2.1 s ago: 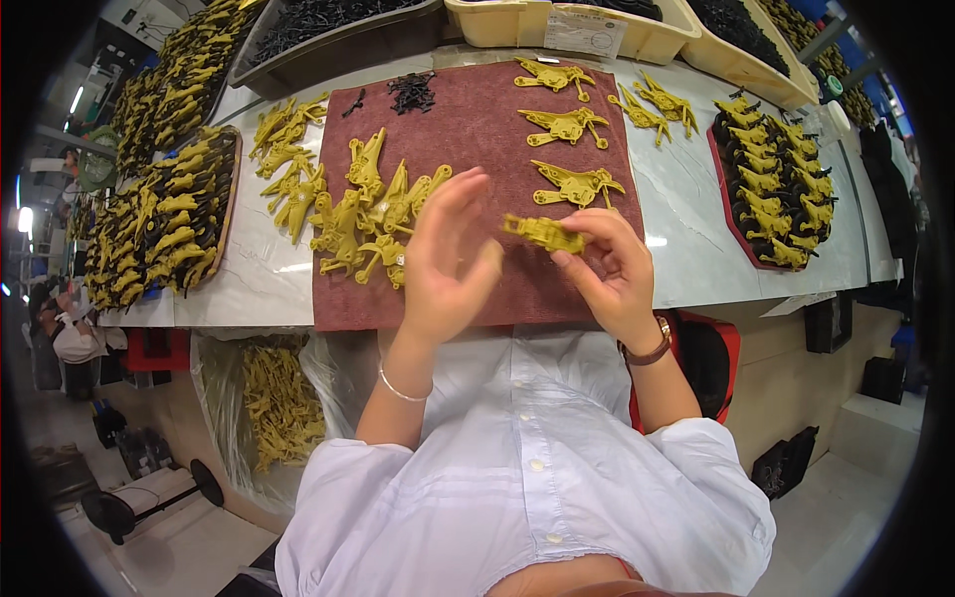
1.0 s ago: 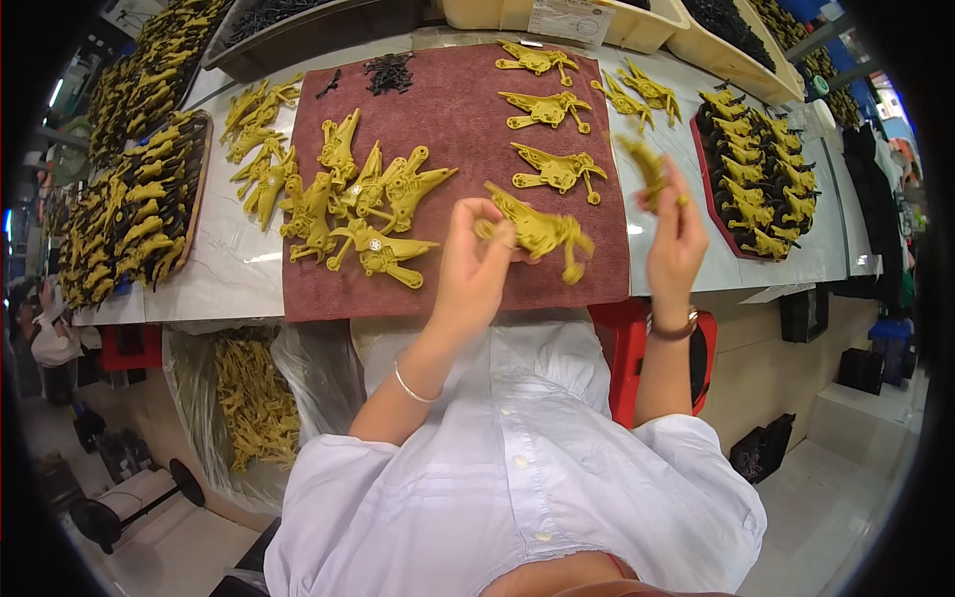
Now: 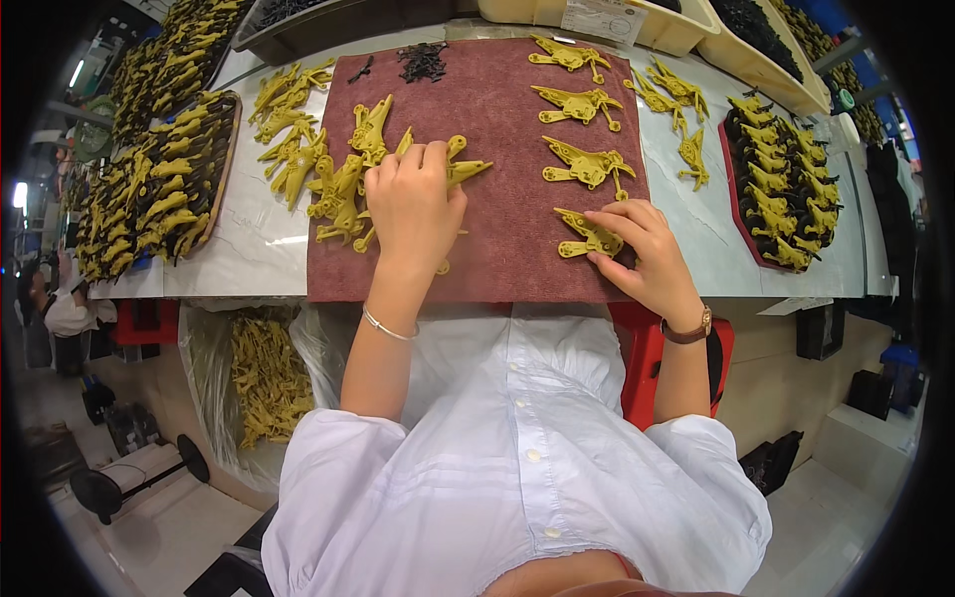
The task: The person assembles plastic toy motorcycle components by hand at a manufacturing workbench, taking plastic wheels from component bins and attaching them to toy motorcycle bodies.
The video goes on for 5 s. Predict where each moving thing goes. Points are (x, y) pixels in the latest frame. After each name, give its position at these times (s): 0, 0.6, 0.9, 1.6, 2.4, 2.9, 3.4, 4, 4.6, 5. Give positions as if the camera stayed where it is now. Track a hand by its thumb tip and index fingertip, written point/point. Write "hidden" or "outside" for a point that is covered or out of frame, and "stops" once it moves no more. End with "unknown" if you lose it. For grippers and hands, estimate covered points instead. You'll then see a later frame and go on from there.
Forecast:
yellow toy motorcycle body half: (452, 170) (552, 229) (546, 308) (520, 241) (524, 251) (527, 253) (520, 245) (467, 188) stops
yellow toy motorcycle body half: (452, 167) (560, 226) (543, 302) (529, 241) (532, 246) (534, 247) (672, 173) (705, 198) (696, 198) (696, 198)
yellow toy motorcycle body half: (406, 235) (406, 235) (406, 235) (406, 235) (406, 235) (406, 235) (406, 235) (424, 246) (479, 247) (485, 276)
yellow toy motorcycle body half: (404, 230) (404, 230) (404, 230) (404, 230) (404, 230) (404, 230) (404, 230) (424, 244) (489, 245) (493, 275)
left hand: (449, 187)/(442, 147) (536, 267)/(552, 229) (512, 239)/(533, 208) (510, 220)/(524, 213) (499, 233)/(510, 231) (504, 240)/(512, 232) (497, 235)/(490, 219) (421, 276)/(420, 225) (474, 249)/(461, 212) (483, 246)/(490, 251)
right hand: (596, 263)/(592, 222) (581, 263)/(575, 234) (581, 278)/(571, 251) (551, 309)/(544, 282) (566, 269)/(553, 241) (571, 260)/(554, 241) (688, 210)/(679, 179) (706, 229)/(716, 195) (523, 308)/(515, 284) (518, 323)/(511, 289)

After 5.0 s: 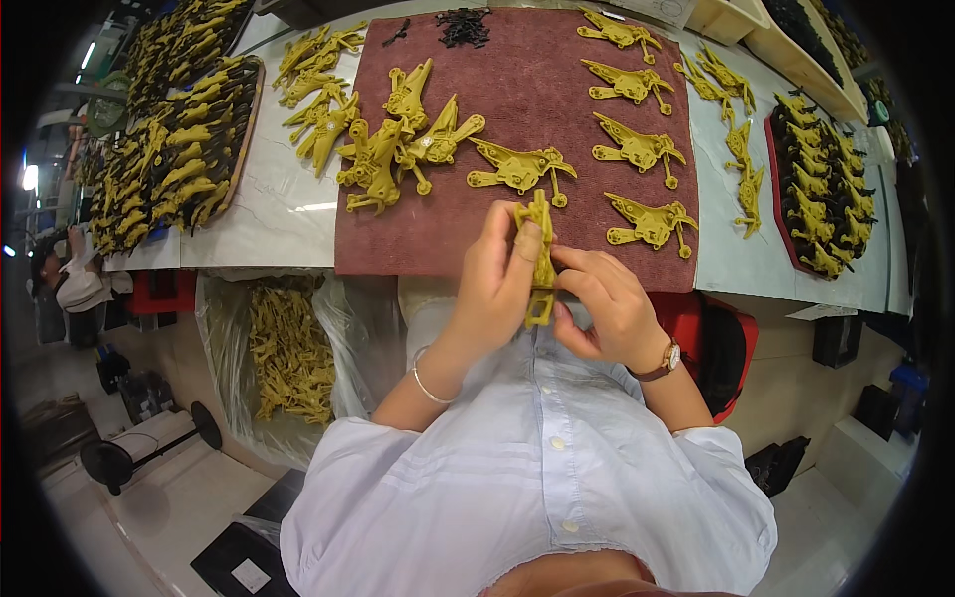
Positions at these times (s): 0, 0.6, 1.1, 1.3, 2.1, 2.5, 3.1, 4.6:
yellow toy motorcycle body half: (533, 257) (571, 233) (527, 85) (519, 88) stops
yellow toy motorcycle body half: (543, 257) (630, 206) (756, 195) (754, 195) (758, 200) (758, 200) hidden hidden
yellow toy motorcycle body half: (442, 139) (442, 139) (464, 129) (473, 126) (533, 204) (503, 246) (511, 232) (505, 237)
yellow toy motorcycle body half: (442, 136) (442, 136) (473, 155) (486, 163) (541, 201) (511, 243) (762, 181) (754, 197)
yellow toy motorcycle body half: hidden hidden (369, 175) (369, 175) (369, 175) (369, 175) (369, 175) (585, 215)
yellow toy motorcycle body half: hidden hidden hidden hidden (369, 176) (369, 176) (369, 176) (587, 210)
left hand: (532, 224)/(536, 229) (539, 188)/(559, 185) (506, 103)/(495, 77) (478, 140)/(472, 115) (499, 186)/(513, 167) (482, 233)/(503, 216) (497, 235)/(476, 216) (339, 139)/(322, 113)
right hand: (560, 307)/(557, 272) (655, 240)/(632, 204) (753, 232)/(770, 197) (749, 237)/(769, 198) (574, 270)/(561, 228) (543, 289)/(541, 248) (766, 202)/(778, 177) (599, 242)/(610, 193)

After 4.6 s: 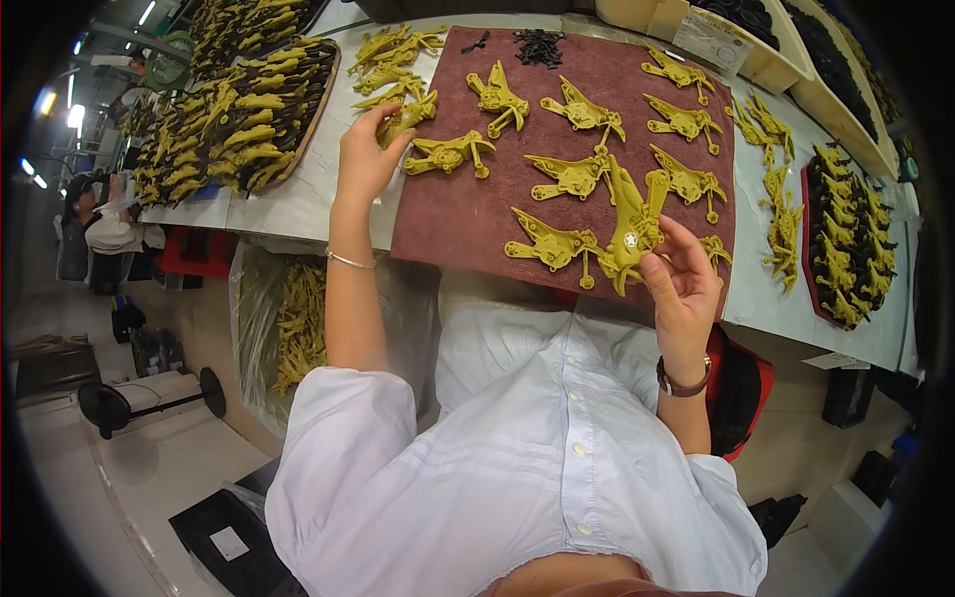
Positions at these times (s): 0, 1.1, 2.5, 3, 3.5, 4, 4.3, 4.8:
yellow toy motorcycle body half: (633, 236) (552, 220) (511, 238) (439, 224) stops
yellow toy motorcycle body half: (634, 231) (563, 219) (685, 199) (789, 233) (794, 239) stops
yellow toy motorcycle body half: (445, 154) (445, 154) (445, 154) (445, 154) (491, 146) (600, 246) (584, 248) (578, 265)
yellow toy motorcycle body half: (445, 151) (445, 151) (445, 151) (445, 151) (492, 140) (606, 242) (594, 246) (631, 230)
left hand: (407, 133)/(394, 107) (529, 255)/(492, 181) (467, 218)/(475, 213) (423, 200)/(394, 176) (471, 177)/(475, 135) (569, 247)/(562, 195) (552, 227)/(560, 207) (532, 228)/(546, 221)
right hand: (642, 262)/(656, 219) (581, 273)/(603, 232) (696, 251)/(700, 220) (768, 248)/(783, 210) (738, 240)/(754, 205) (634, 291)/(632, 275) (607, 300)/(613, 279) (646, 269)/(643, 239)

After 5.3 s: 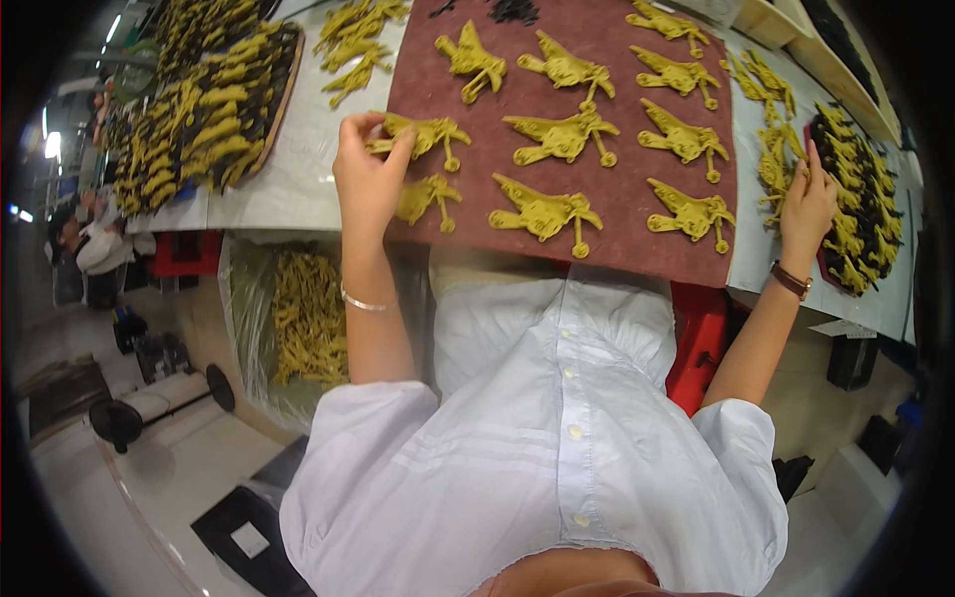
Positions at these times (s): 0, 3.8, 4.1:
yellow toy motorcycle body half: (419, 136) hidden (399, 137)

